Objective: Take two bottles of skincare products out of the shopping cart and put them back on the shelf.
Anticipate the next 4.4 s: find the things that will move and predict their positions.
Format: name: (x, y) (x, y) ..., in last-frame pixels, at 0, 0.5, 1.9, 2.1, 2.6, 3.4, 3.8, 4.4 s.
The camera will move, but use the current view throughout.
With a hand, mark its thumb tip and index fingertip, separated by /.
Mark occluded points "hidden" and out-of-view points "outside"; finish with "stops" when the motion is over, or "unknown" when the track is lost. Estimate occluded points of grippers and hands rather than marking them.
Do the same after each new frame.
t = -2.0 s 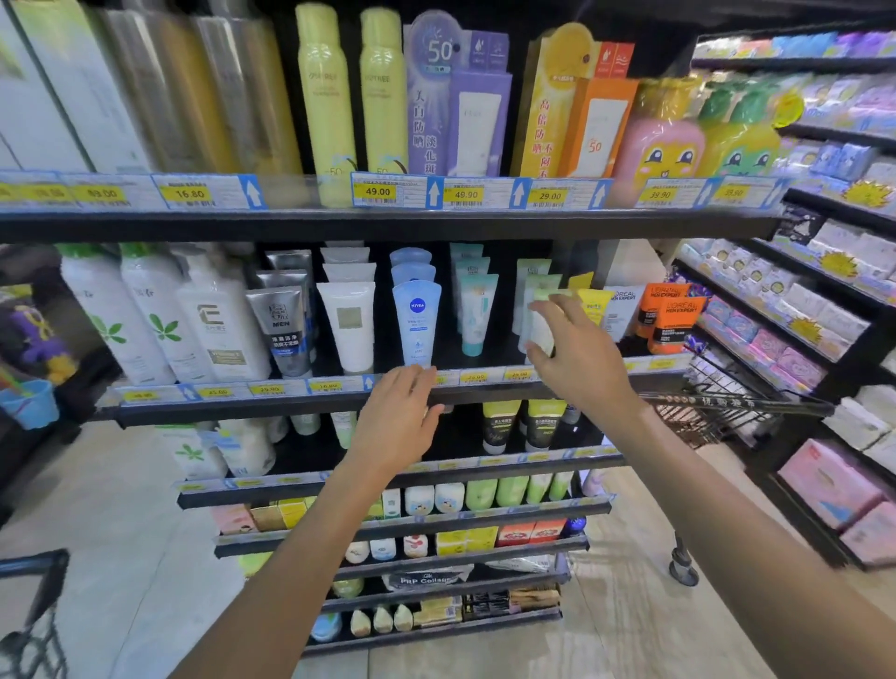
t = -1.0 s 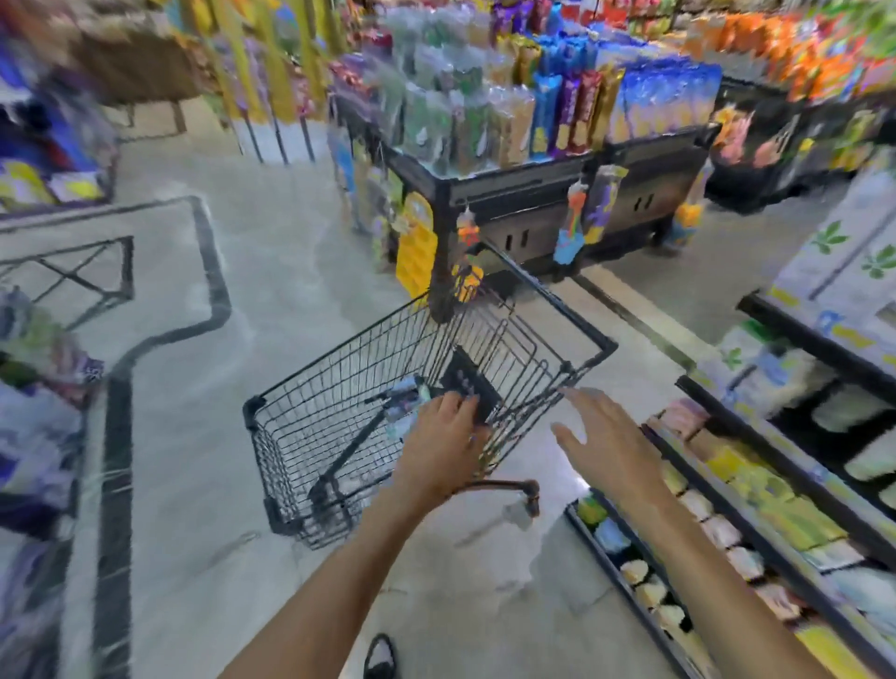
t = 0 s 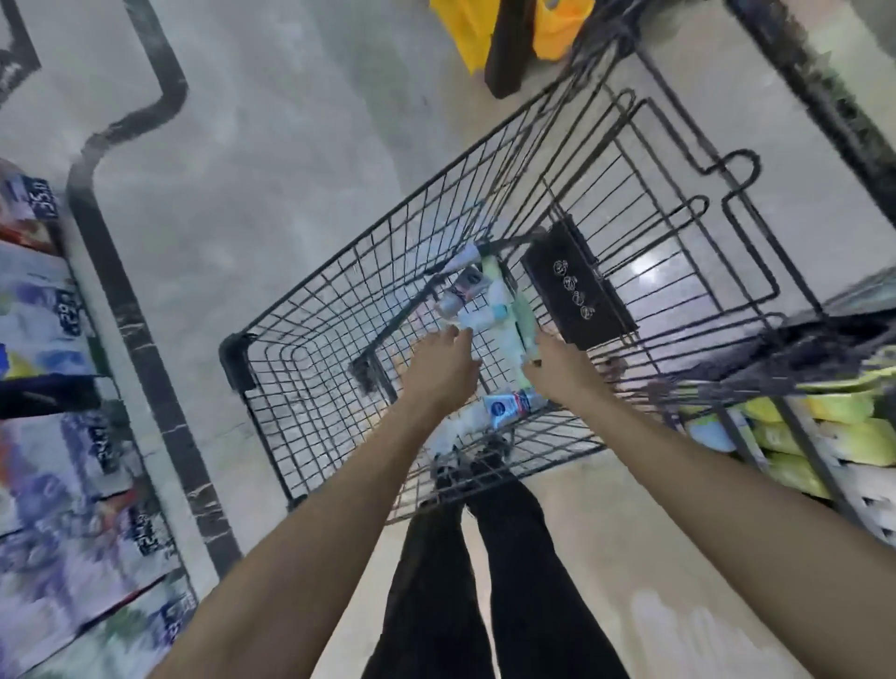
white tube with teal cap: (480, 319) (491, 314) (610, 356) (808, 530) outside hidden hidden hidden
light green tube with round dark logo: (510, 350) (510, 350) (797, 400) outside outside hidden hidden hidden
left hand: (478, 359)/(464, 332) (469, 338)/(474, 310) (597, 344)/(574, 312) (829, 541)/(783, 484) outside unknown
right hand: (524, 367)/(534, 348) (499, 367)/(511, 341) (782, 431)/(824, 388) outside unknown

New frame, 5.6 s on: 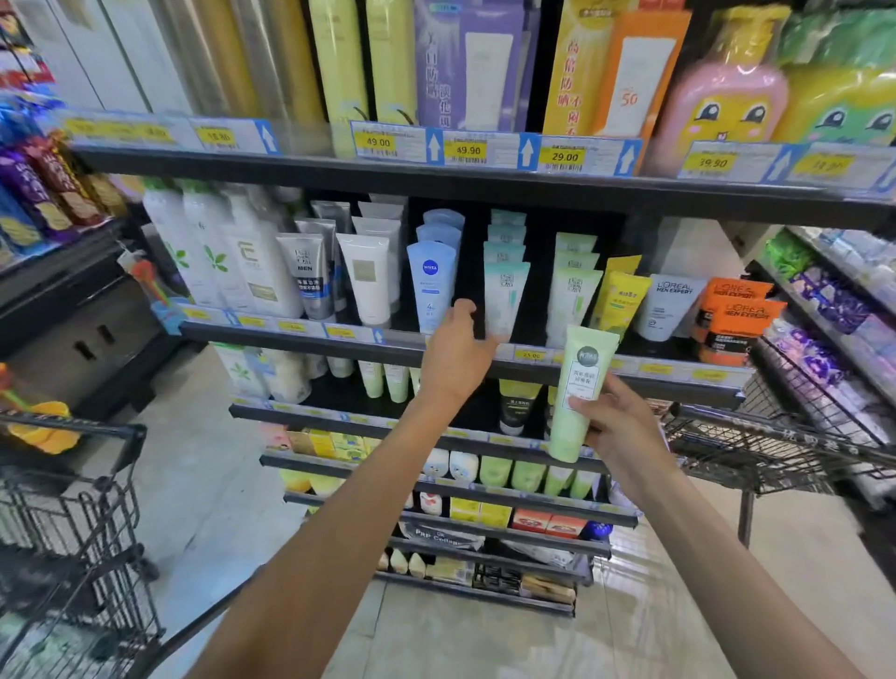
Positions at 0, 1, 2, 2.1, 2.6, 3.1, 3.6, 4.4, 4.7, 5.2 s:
light green tube with round dark logo: (580, 393) (374, 395) (358, 383) stops
sage green tube with black cap: (74, 640) (74, 640) (74, 640) (74, 640) (74, 640) (74, 640) (74, 640) (74, 640) (74, 640) (56, 633)
left hand: (499, 335)/(474, 310) (334, 423)/(326, 400) (332, 423)/(325, 415) (332, 424)/(325, 416) (308, 431)/(302, 406) (102, 559)/(87, 540) outside outside outside (8, 653)/outside
right hand: (570, 404)/(571, 372) (366, 403)/(382, 387) (356, 398)/(364, 378) (354, 398)/(362, 377) (323, 426)/(345, 398) (155, 536)/(175, 484) outside outside outside/(0, 628) (42, 653)/(58, 633)

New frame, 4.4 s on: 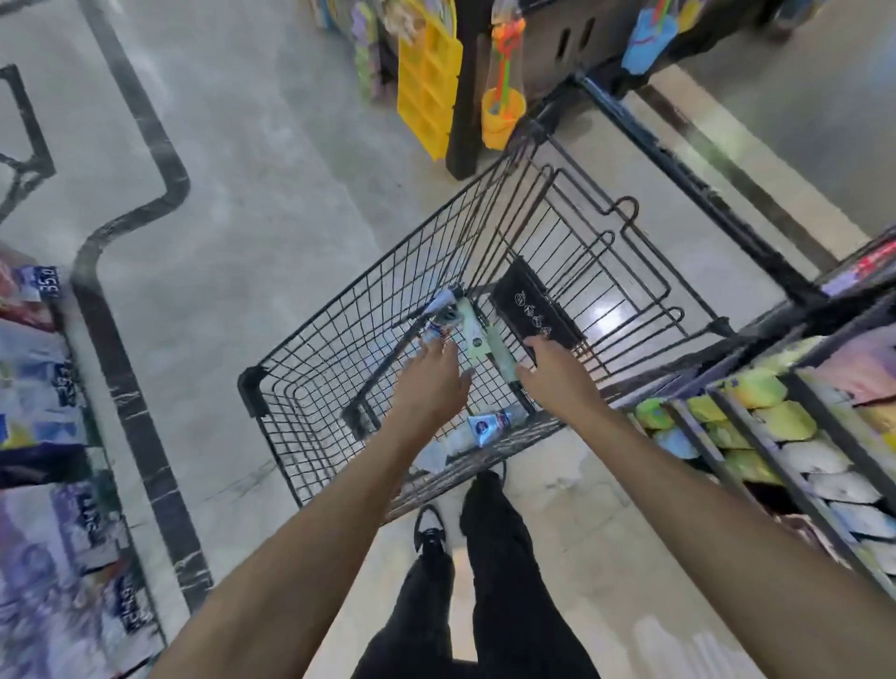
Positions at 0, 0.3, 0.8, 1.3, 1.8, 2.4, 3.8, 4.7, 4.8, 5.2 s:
light green tube with round dark logo: (473, 330) (473, 330) (471, 321) (468, 320) (464, 340) (538, 311) outside outside outside outside
sage green tube with black cap: (503, 357) (503, 357) (496, 341) (489, 349) (501, 340) (649, 365) outside outside outside outside
left hand: (471, 369)/(451, 345) (482, 351)/(464, 344) (474, 339)/(462, 338) (475, 335)/(465, 338) (461, 338)/(458, 333) (559, 284)/(561, 288) outside outside outside outside
right hand: (515, 363)/(528, 343) (511, 356)/(524, 350) (497, 362)/(505, 352) (503, 363)/(502, 353) (502, 351)/(504, 336) (627, 382)/(640, 351) outside outside outside outside

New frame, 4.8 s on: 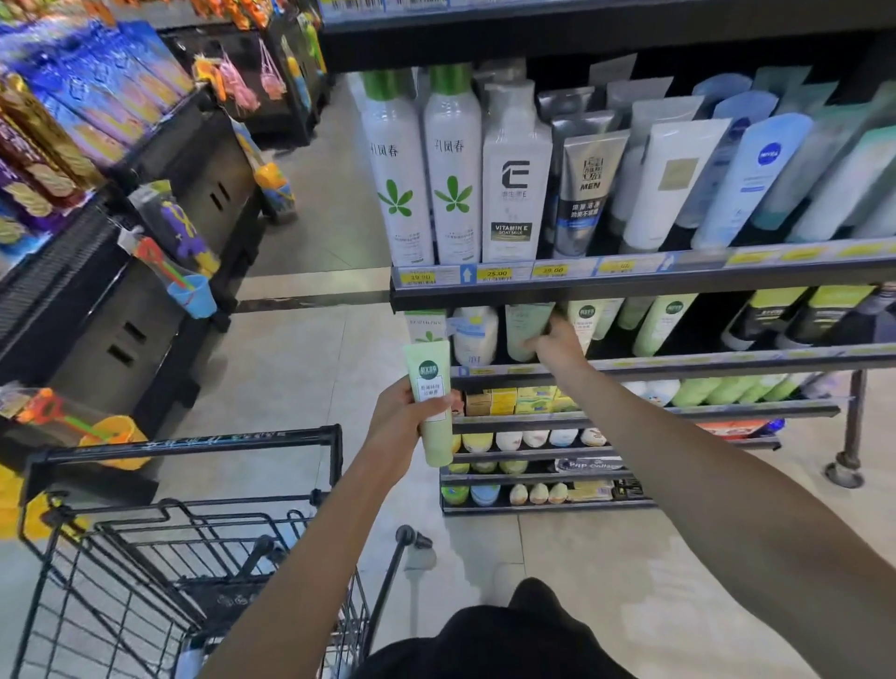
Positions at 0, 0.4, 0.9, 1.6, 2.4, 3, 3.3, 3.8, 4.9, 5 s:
light green tube with round dark logo: (433, 400) (451, 406) (509, 405) (661, 421) (626, 330) (622, 324) stops
left hand: (453, 405)/(447, 385) (475, 409)/(465, 387) (540, 411)/(527, 388) (707, 439)/(681, 407) (655, 336)/(629, 329) (649, 330)/(614, 309) (640, 332)/(618, 318) (646, 347)/(620, 335) outside/(458, 673) outside
right hand: (522, 351)/(529, 323) (525, 355)/(540, 322) (589, 376)/(594, 345) (778, 437)/(773, 405) (700, 380)/(694, 340) (696, 380)/(691, 341) (697, 379)/(691, 340) (702, 379)/(697, 340) (576, 622)/(547, 552) (499, 677)/(470, 602)

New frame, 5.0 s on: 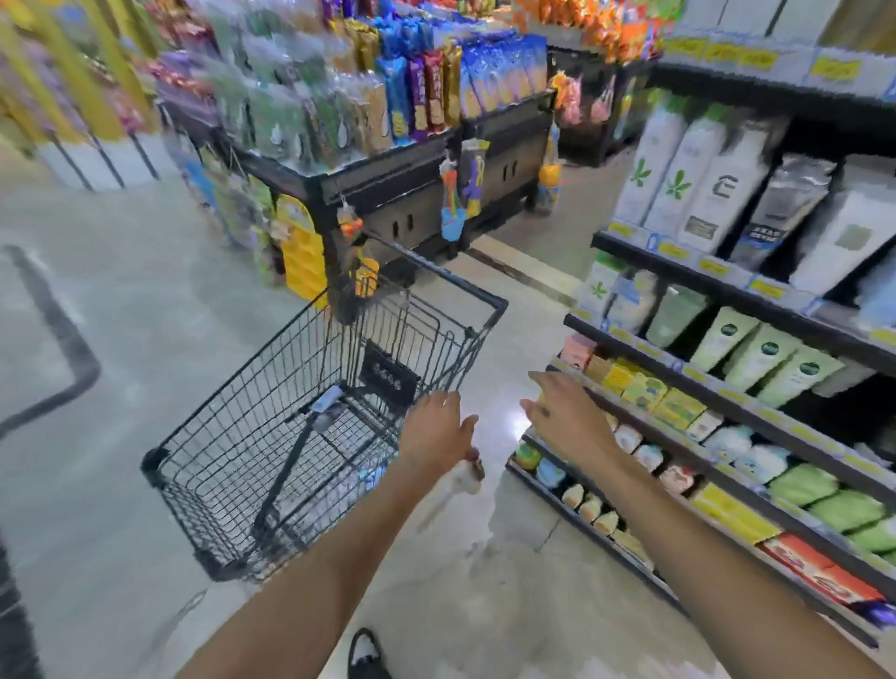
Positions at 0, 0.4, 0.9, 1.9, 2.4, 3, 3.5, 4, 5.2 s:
silver Nivea Men tube with orange stripe: hidden (320, 410) (320, 410) (330, 408) (323, 398) (384, 317) (567, 412) (812, 546) outside
silver Nivea Men tube with red stripe: (371, 476) (371, 476) (371, 476) (370, 465) (365, 389) (437, 320) (643, 450) outside outside
left hand: (473, 413)/(456, 398) (320, 409)/(308, 397) (305, 406)/(291, 407) (326, 418)/(321, 423) (318, 410)/(318, 415) (387, 341)/(389, 331) (560, 454)/(566, 431) (807, 599)/(806, 556) outside
right hand: (526, 397)/(533, 371) (369, 385)/(376, 363) (354, 399)/(355, 386) (376, 466)/(375, 459) (365, 402)/(378, 392) (428, 329)/(442, 325) (612, 455)/(635, 449) (884, 643)/outside outside

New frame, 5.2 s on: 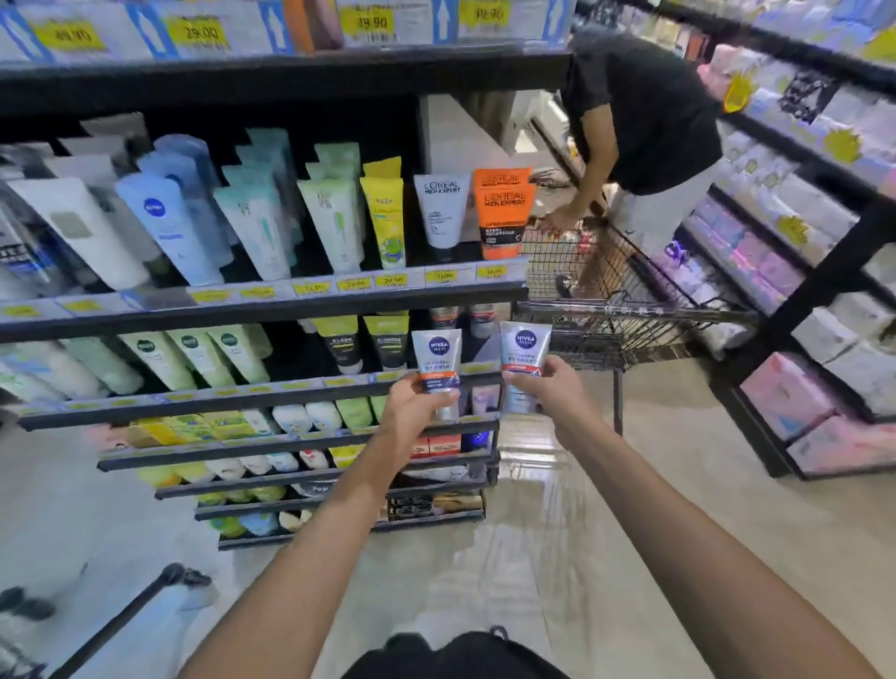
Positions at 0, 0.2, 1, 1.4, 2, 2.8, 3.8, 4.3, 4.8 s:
silver Nivea Men tube with orange stripe: (438, 370) (440, 345) (450, 328) (441, 335) (446, 332) (438, 338) hidden hidden hidden
silver Nivea Men tube with red stripe: (522, 364) (525, 341) (495, 323) (491, 330) (492, 329) (486, 334) hidden hidden hidden
left hand: (457, 397)/(446, 381) (452, 375)/(441, 361) (456, 354)/(437, 335) (451, 358)/(426, 336) (456, 357)/(429, 338) (364, 416)/(342, 403) outside outside outside
right hand: (503, 375)/(519, 365) (505, 359)/(520, 346) (476, 342)/(493, 321) (474, 351)/(493, 328) (477, 353)/(494, 331) (415, 396)/(430, 365) outside outside outside

